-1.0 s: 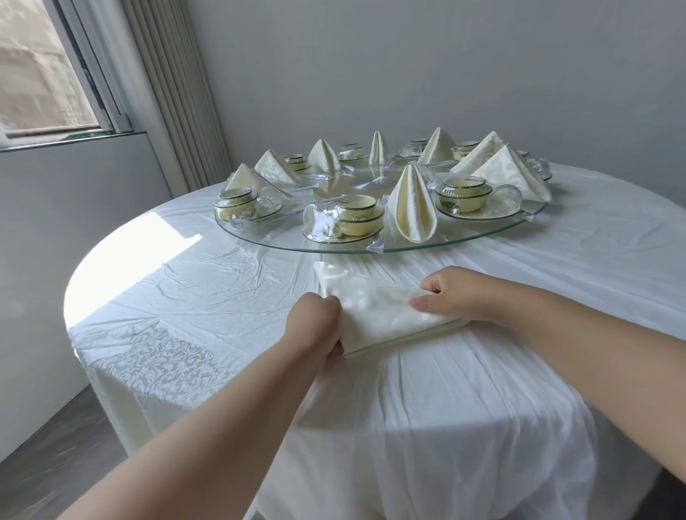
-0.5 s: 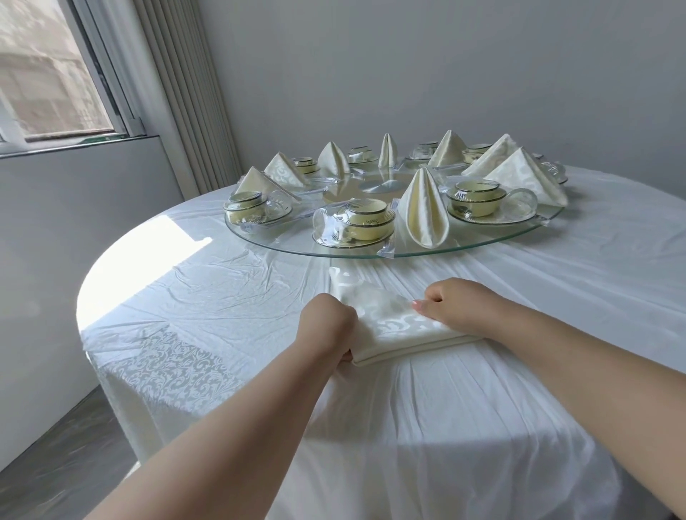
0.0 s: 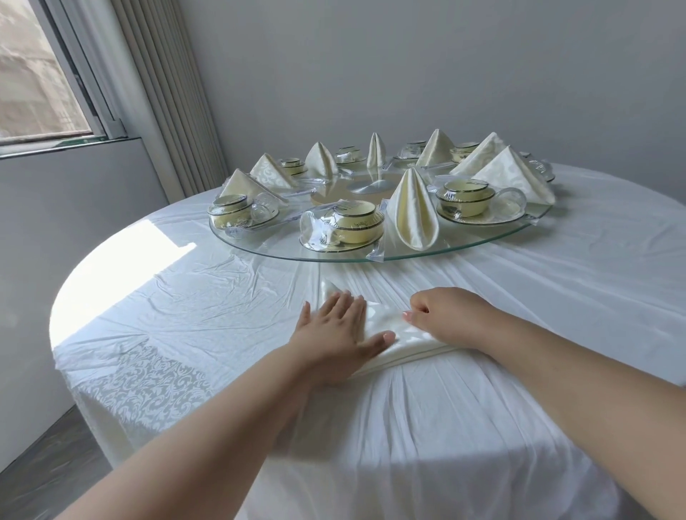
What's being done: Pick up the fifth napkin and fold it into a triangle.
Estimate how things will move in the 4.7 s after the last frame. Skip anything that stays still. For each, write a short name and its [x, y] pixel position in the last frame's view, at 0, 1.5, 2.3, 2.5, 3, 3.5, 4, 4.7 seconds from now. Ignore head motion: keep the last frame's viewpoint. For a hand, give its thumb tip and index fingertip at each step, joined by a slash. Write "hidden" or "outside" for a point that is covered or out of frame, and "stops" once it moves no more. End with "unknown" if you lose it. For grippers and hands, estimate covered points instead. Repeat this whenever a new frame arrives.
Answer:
cream cloth napkin: [384, 332] [376, 342] [361, 341] [373, 339] [366, 328] [375, 305] [380, 292] [368, 287]
left hand: [388, 332]/[361, 294] [373, 308]/[375, 282] [348, 301]/[330, 281] [349, 300]/[331, 281] [352, 380]/[363, 345] [349, 271]/[343, 278] [352, 238]/[357, 231] [277, 247]/[273, 243]
right hand: [402, 309]/[429, 320] [386, 332]/[375, 298] [358, 360]/[354, 295] [391, 377]/[379, 312] [387, 385]/[381, 319] [398, 325]/[408, 314] [369, 279]/[401, 278] [372, 269]/[410, 280]

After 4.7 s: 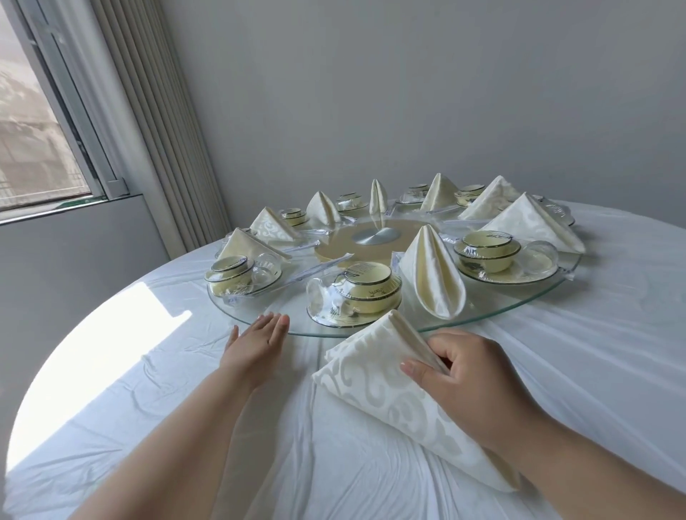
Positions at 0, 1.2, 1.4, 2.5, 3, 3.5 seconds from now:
cream cloth napkin: [399, 388] [422, 279] [418, 278] [423, 266] stops
round glass turntable: [381, 254] [383, 252] [381, 250] [393, 247] stops
left hand: [282, 320]/[277, 313] [401, 314]/[381, 350] [421, 309]/[397, 348] [432, 272]/[441, 286] [439, 269]/[436, 288] [435, 275]/[437, 298]
right hand: [400, 361]/[453, 380] [432, 257]/[443, 270] [429, 257]/[437, 267] [448, 270]/[438, 281] [465, 263]/[463, 303] [460, 270]/[444, 293]

